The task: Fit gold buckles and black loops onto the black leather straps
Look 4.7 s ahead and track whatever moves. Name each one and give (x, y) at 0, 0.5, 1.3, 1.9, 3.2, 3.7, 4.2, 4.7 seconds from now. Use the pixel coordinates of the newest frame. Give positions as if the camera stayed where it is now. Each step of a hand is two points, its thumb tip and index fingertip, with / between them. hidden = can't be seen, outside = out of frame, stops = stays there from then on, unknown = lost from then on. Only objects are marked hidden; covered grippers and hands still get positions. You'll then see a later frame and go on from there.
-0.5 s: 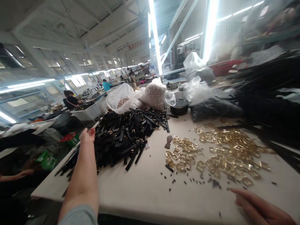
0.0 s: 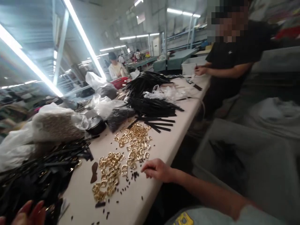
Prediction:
brown leather piece: (94, 172) (94, 172) (94, 172) (93, 164) hidden hidden hidden hidden
pile of gold buckles: (127, 150) (127, 150) (127, 150) (127, 150) (133, 149) (133, 149) (133, 149) (134, 152)
short black strap: (133, 122) (133, 122) (133, 122) (133, 122) (133, 122) (133, 122) (133, 124) (145, 126)
right hand: (145, 170)/(141, 172) (156, 124)/(157, 120) (156, 126)/(155, 123) stops

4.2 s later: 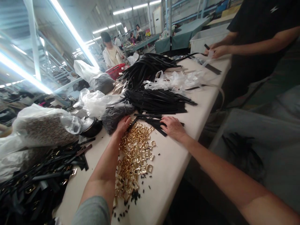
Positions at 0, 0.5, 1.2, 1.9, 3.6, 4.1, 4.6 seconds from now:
clear plastic bag of black loops: (109, 111) (109, 111) (109, 111) (109, 111) (109, 111) (108, 111) (104, 106)
pile of gold buckles: (135, 153) (134, 161) (134, 165) (135, 166) (138, 161) stops
short black strap: (133, 123) (146, 127) (147, 128) (147, 128) hidden hidden hidden
left hand: (130, 118)/(131, 117) (142, 129)/(144, 128) (143, 146)/(146, 146) (132, 132)/(134, 129) (114, 109)/(104, 103) (103, 112)/(103, 117) (88, 93)/(92, 96)

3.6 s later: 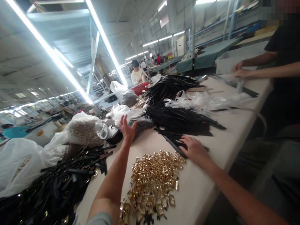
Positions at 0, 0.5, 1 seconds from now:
left hand: (137, 123)/(130, 117) (127, 124)/(126, 128) (119, 107)/(121, 110)

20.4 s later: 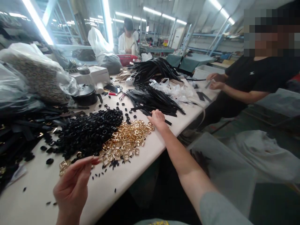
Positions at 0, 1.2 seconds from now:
plain black leather strap: (147, 114) (121, 150)
left hand: (91, 165)/(92, 160) (108, 147)/(106, 145)
right hand: (149, 116)/(152, 114) (134, 149)/(138, 156)

